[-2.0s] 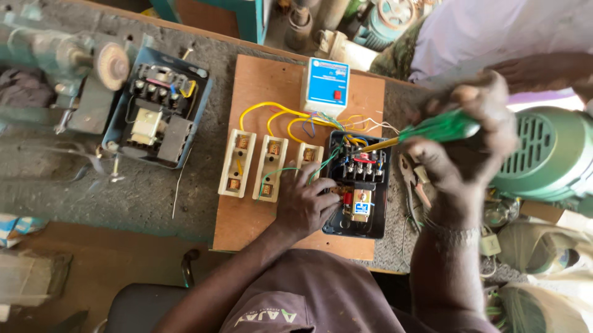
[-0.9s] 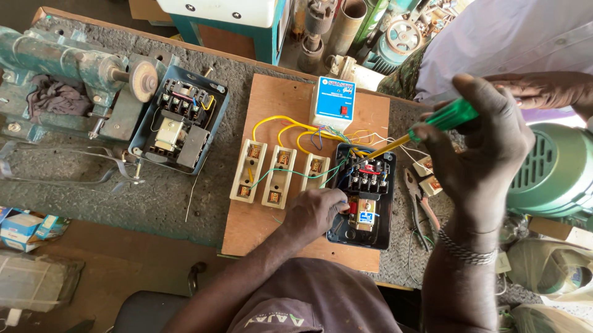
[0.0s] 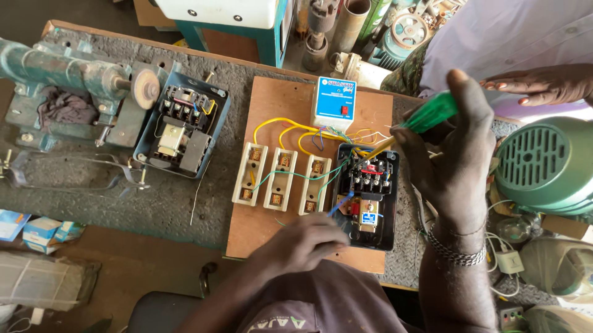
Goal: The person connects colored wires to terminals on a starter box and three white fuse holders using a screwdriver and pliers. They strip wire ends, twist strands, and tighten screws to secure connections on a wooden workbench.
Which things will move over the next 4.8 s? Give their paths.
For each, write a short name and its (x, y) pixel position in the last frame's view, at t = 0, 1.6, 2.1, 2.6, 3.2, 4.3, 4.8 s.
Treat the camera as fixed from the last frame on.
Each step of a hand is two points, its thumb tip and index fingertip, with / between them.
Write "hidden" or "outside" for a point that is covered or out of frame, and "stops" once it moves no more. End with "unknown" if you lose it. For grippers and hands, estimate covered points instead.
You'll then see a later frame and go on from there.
green-handled screwdriver with yellow shaft: (393, 140) (477, 253) (481, 267) (490, 270) (487, 263) (421, 221) (426, 221)
short bent blue wire: (340, 203) (178, 202) stops
thin green wire: (323, 185) (311, 199) (326, 178) (329, 167) (326, 168) (328, 173) (327, 174)
left hand: (342, 250)/(343, 245) (275, 214)/(282, 211) (339, 212)/(340, 209) (333, 213)/(333, 208) (335, 216)/(336, 212) (341, 216)/(339, 216) (339, 212)/(340, 213)
right hand: (401, 129)/(461, 77) (532, 262)/(532, 262) (558, 279)/(537, 270) (564, 287)/(550, 279) (556, 279)/(551, 273) (436, 228)/(511, 230) (440, 229)/(522, 224)

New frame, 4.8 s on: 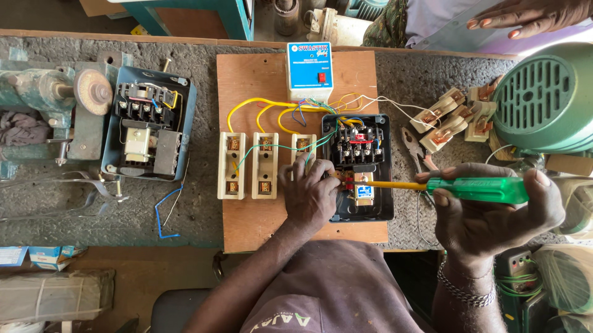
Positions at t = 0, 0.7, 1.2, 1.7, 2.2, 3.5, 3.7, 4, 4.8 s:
green-handled screwdriver with yellow shaft: (422, 187) (409, 191) (394, 185) (400, 184) (390, 188) (391, 178) (390, 176) (388, 175) (394, 172)
right hand: (438, 193)/(528, 176) (414, 190)/(508, 187) (402, 187)/(481, 175) (410, 184)/(499, 170) (390, 188)/(453, 168) (400, 182)/(470, 165) (402, 179)/(462, 156) (407, 178)/(461, 150) (422, 171)/(471, 146)

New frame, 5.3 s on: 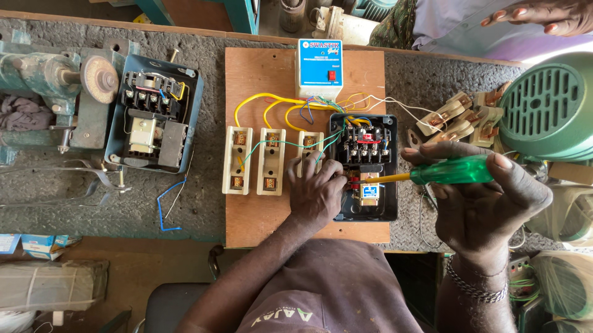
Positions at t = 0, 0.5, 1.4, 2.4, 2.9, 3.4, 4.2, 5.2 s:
green-handled screwdriver with yellow shaft: (409, 176) (410, 171) (397, 176) (396, 180) (514, 212) (398, 198) (398, 224) (451, 244)
long thin green wire: (291, 143) (291, 143) (291, 143) (291, 143) (291, 143) (291, 143) (330, 165) (335, 166)
left hand: (340, 182)/(339, 185) (339, 182)/(338, 185) (338, 181)/(337, 185) (341, 178)/(338, 181) (331, 189)/(326, 187) (226, 167)/(221, 157) (318, 184)/(299, 144) (339, 217)/(339, 218)
right hand: (438, 177)/(498, 160) (437, 170)/(488, 147) (411, 193)/(468, 158) (407, 183)/(463, 173) (555, 209)/outside (382, 196)/(387, 179) (375, 213)/(374, 202) (374, 210)/(375, 209)

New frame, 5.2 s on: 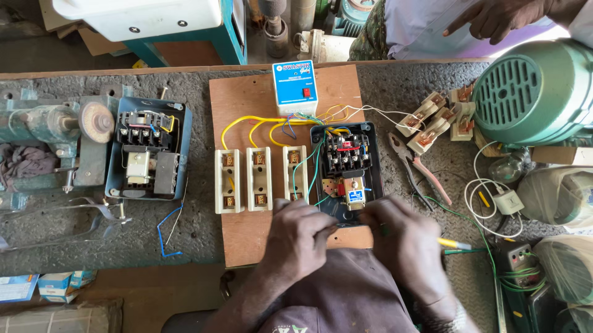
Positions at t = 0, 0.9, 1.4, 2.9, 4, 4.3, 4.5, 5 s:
green-handled screwdriver with yellow shaft: (441, 241) (427, 238) (389, 236) (400, 224) (429, 219) (435, 194) stops
long thin green wire: (315, 178) (316, 182) (318, 182) (317, 176) (307, 167) (310, 159) (317, 150) (296, 146)
left hand: (331, 227)/(332, 228) (343, 230)/(340, 225) (344, 230)/(337, 226) (346, 218)/(343, 212) (314, 198)/(317, 198) (305, 169)/(301, 166) (322, 162)/(316, 160) (260, 156)/(262, 158)
right hand: (363, 216)/(364, 215) (355, 229)/(354, 225) (360, 227)/(364, 224) (371, 215)/(365, 206) (402, 206)/(397, 197) (495, 202)/(472, 190) (480, 196)/(458, 194) (469, 199)/(455, 197)

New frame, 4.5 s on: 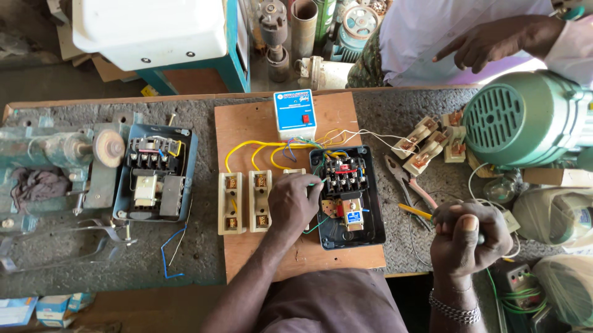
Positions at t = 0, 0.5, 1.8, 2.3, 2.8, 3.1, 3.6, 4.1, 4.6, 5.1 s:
green-handled screwdriver with yellow shaft: (429, 216) (428, 219) (432, 221) (432, 219) (432, 219) (434, 219) (428, 210) (461, 190) (390, 161) (394, 164)
long thin green wire: (317, 173) (296, 170) (314, 168) (313, 165) (314, 165) (314, 165) (315, 163) stops
left hand: (322, 185)/(316, 183) (262, 179)/(265, 181) (319, 187)/(310, 186) (312, 187)/(310, 185) (317, 186)/(312, 185) (315, 185)/(311, 188) (322, 179)/(316, 181) (327, 176)/(319, 181) stops
right hand: (473, 219)/(454, 217) (464, 222)/(451, 220) (472, 222)/(461, 227) (473, 222)/(460, 225) (472, 218)/(460, 222) (477, 234)/(475, 222) (440, 218)/(475, 204) (461, 187)/(528, 178) (393, 162)/(461, 148) (394, 160)/(486, 148)

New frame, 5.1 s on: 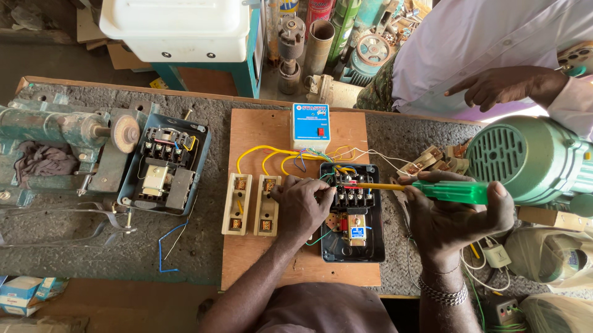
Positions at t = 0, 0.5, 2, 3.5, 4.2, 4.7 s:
green-handled screwdriver with yellow shaft: (406, 188) (405, 187) (357, 158) (369, 156) (367, 154) (363, 153)
right hand: (405, 184)/(497, 183) (407, 181)/(494, 184) (354, 156)/(401, 112) (387, 150)/(420, 112) (386, 151)/(413, 116) (385, 147)/(411, 106)

